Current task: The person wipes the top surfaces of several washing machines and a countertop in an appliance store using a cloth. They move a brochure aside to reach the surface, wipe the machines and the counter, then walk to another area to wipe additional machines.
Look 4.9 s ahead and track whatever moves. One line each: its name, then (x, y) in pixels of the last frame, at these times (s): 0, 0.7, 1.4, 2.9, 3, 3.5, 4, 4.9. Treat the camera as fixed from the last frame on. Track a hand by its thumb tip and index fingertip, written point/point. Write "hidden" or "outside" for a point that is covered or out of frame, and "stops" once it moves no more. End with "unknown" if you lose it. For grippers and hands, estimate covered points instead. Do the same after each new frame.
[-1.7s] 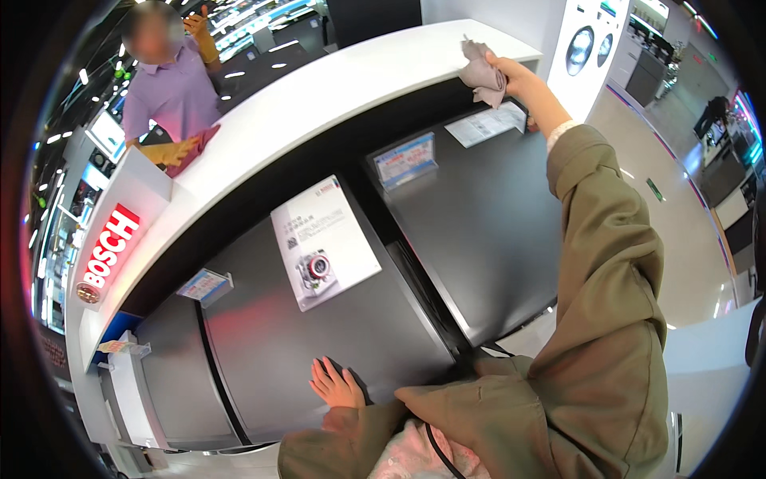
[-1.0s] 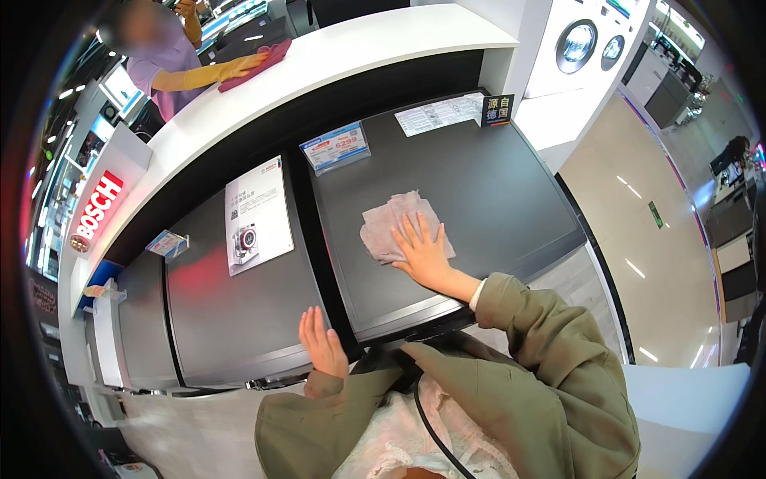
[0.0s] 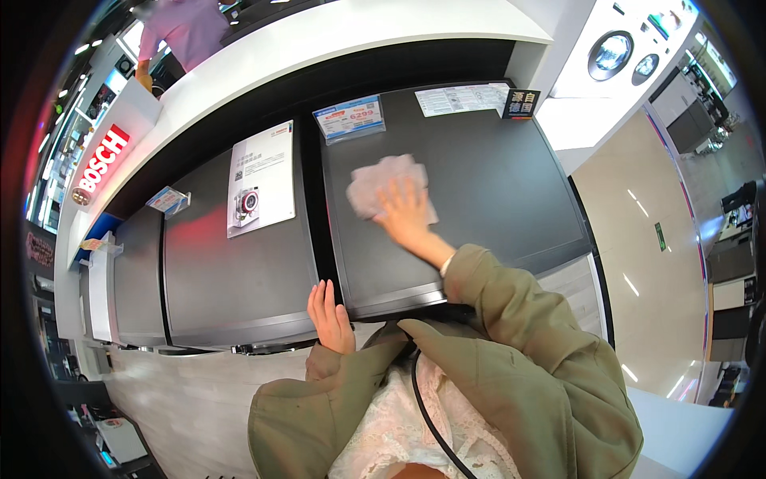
pale pink cleaning cloth: (389, 188) (538, 187) (348, 248) (403, 273) (466, 254) (528, 238) (356, 277) (198, 328)
left hand: (338, 307)/(330, 284) (362, 288)/(359, 262) (335, 296)/(331, 273) (355, 329)/(348, 304) (379, 331)/(372, 305) (420, 367)/(413, 344) (332, 413)/(321, 396) (226, 436)/(223, 423)
right hand: (376, 220)/(379, 190) (526, 206)/(540, 188) (350, 279)/(337, 255) (424, 298)/(409, 277) (481, 280)/(471, 254) (519, 267)/(526, 243) (365, 302)/(362, 275) (206, 350)/(195, 333)

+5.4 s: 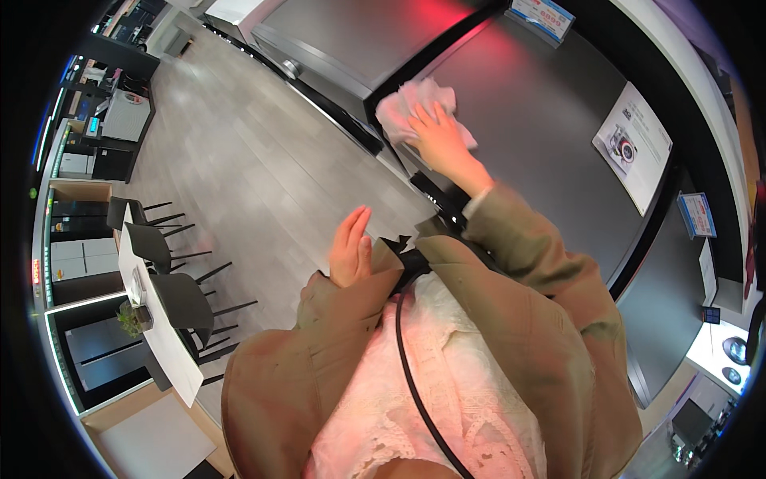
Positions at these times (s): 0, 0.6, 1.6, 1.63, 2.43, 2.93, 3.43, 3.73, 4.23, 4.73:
pale pink cleaning cloth: (419, 113) (473, 63) (458, 129) (463, 137) (599, 297) (625, 302) (652, 380) (645, 299) (659, 260) (679, 329)
left hand: (367, 236)/(369, 212) (300, 167)/(310, 148) (349, 207)/(375, 195) (357, 215)/(383, 203) (524, 302)/(535, 293) (577, 321)/(581, 311) (608, 373)/(612, 360) (621, 364)/(623, 352) (625, 345)/(625, 331) (631, 347)/(629, 335)
right hand: (412, 145)/(412, 119) (462, 84)/(465, 72) (436, 146)/(439, 132) (443, 153)/(445, 139) (611, 307)/(606, 294) (607, 304)/(616, 302) (648, 379)/(649, 380) (630, 307)/(636, 301) (640, 264)/(655, 254) (670, 326)/(681, 323)

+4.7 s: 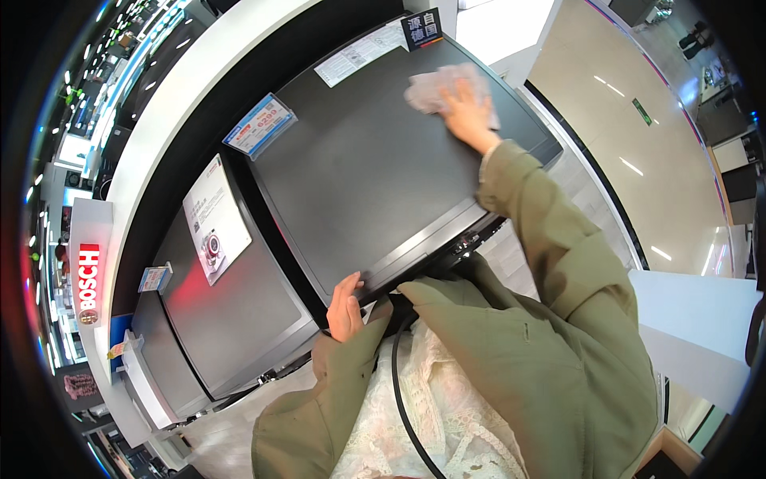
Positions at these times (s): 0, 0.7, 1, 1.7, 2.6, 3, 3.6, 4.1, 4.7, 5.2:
pale pink cleaning cloth: (448, 93) (399, 176) (516, 123) (288, 267) (191, 366) (185, 398) (191, 397) (338, 434) outside outside
left hand: (351, 296)/(358, 275) (395, 313)/(399, 293) (404, 336)/(402, 320) (310, 427)/(309, 413) (252, 475)/(254, 465) (236, 474)/(237, 465) (232, 477)/(236, 471) outside/(274, 474) outside/(351, 477) outside
right hand: (440, 113)/(439, 90) (411, 204)/(396, 185) (510, 145)/(514, 126) (293, 290)/(286, 267) (197, 377)/(188, 365) (194, 408)/(185, 402) (199, 402)/(191, 399) (340, 434)/(336, 421) outside outside

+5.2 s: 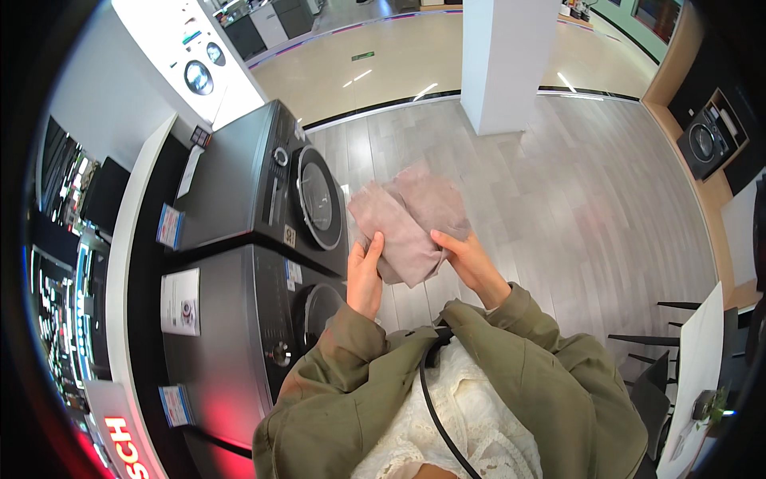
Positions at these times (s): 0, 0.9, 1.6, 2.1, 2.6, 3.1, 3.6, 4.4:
pale pink cleaning cloth: (409, 224) (439, 132) (380, 73) (369, 57) (379, 39) (362, 21) (330, 21) (305, 14)
left hand: (378, 233)/(383, 220) (426, 126)/(424, 128) (328, 75)/(330, 76) (364, 50)/(365, 51) (360, 32)/(355, 34) (355, 23)/(354, 27) (328, 23)/(327, 24) (297, 14)/(298, 15)
right hand: (434, 230)/(432, 211) (460, 122)/(452, 128) (434, 57)/(430, 62) (373, 44)/(366, 55) (382, 32)/(379, 35) (365, 10)/(360, 13) (331, 11)/(328, 17) (310, 8)/(306, 9)

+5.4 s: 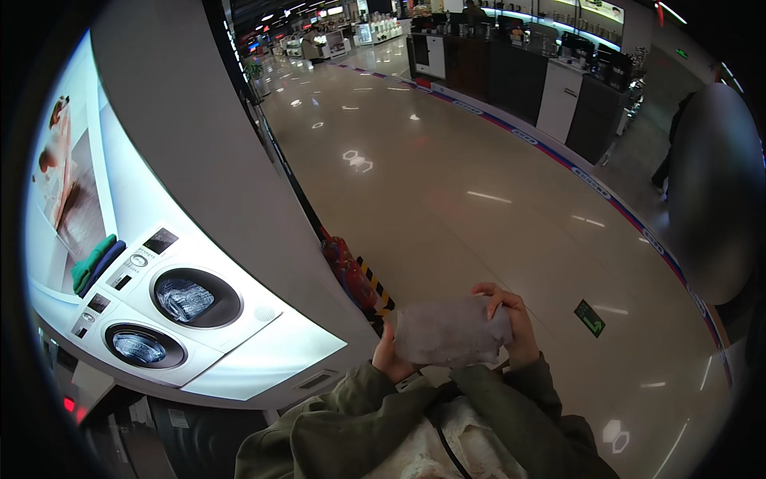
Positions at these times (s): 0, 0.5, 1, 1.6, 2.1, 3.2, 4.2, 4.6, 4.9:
pale pink cleaning cloth: (449, 333) (450, 226) (408, 177) (357, 140) (341, 103) (306, 82) (294, 73) (291, 68) (288, 69)
left hand: (391, 321)/(425, 318) (432, 225)/(433, 228) (401, 176)/(399, 175) (353, 144)/(357, 148) (342, 108)/(340, 114) (304, 84)/(306, 88) (291, 73)/(294, 76) (289, 68)/(291, 70) (286, 69)/(288, 71)
right hand: (489, 311)/(491, 317) (494, 200)/(485, 188) (433, 161)/(431, 166) (364, 127)/(358, 136) (345, 94)/(340, 102) (307, 77)/(305, 82) (295, 70)/(294, 73) (291, 66)/(290, 69) (288, 66)/(288, 69)

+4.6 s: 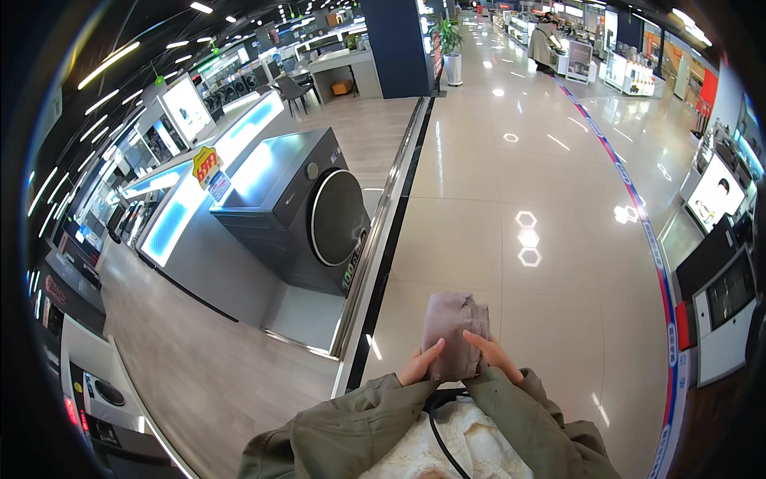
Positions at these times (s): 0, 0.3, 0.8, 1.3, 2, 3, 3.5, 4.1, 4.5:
pale pink cleaning cloth: (456, 334) (467, 245) (453, 142) (442, 102) (397, 76) (339, 70) (314, 74) (287, 81) (270, 84)
left hand: (441, 340)/(451, 336) (455, 247)/(463, 252) (445, 142)/(450, 148) (437, 99)/(440, 106) (394, 76)/(396, 80) (337, 70)/(339, 72) (313, 74)/(314, 77) (286, 81)/(287, 84) (269, 85)/(270, 87)
right hand: (464, 333)/(455, 324) (474, 236)/(467, 235) (457, 136)/(454, 143) (444, 98)/(441, 104) (398, 71)/(395, 76) (340, 67)/(339, 71) (314, 70)/(313, 74) (286, 77)/(286, 81) (270, 80)/(269, 84)

